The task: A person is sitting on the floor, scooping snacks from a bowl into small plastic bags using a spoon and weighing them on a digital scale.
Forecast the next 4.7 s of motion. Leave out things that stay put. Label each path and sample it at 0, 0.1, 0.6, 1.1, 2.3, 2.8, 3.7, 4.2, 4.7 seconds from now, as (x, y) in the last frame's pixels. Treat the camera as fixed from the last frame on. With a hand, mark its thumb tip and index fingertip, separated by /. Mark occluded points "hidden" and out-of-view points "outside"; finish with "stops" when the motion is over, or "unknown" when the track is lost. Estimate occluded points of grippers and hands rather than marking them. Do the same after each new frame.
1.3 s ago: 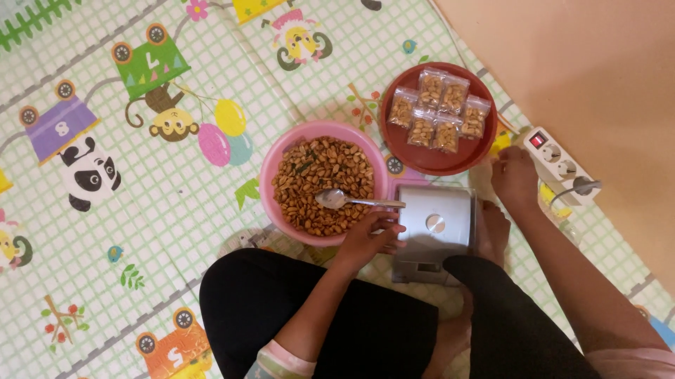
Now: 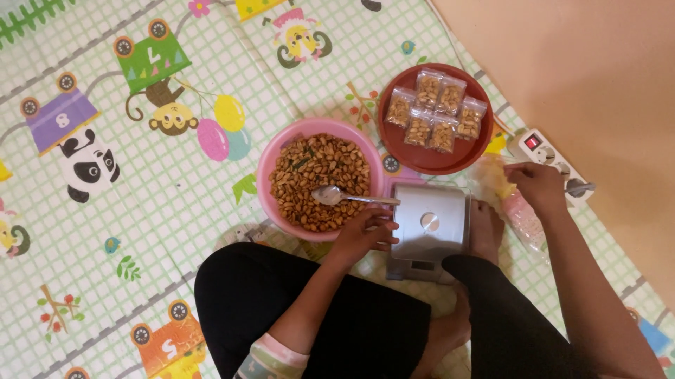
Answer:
small clear plastic bag: (493, 172) (490, 170) (392, 204) (390, 205) (386, 211) (390, 215) (342, 201) (277, 184) (280, 184)
left hand: (389, 228)/(391, 215) (389, 228)/(392, 217) (387, 223)/(380, 202) (379, 217)/(374, 199) (386, 219)/(381, 202) (402, 220)/(389, 193) (359, 198)/(346, 183) (292, 175)/(272, 165) (297, 175)/(275, 164)
right hand: (514, 176)/(510, 173) (513, 172)/(508, 163) (411, 197)/(405, 189) (411, 210)/(407, 203) (394, 214)/(398, 215) (403, 207)/(397, 208) (399, 200)/(399, 190) (377, 204)/(368, 189) (357, 202)/(343, 191)

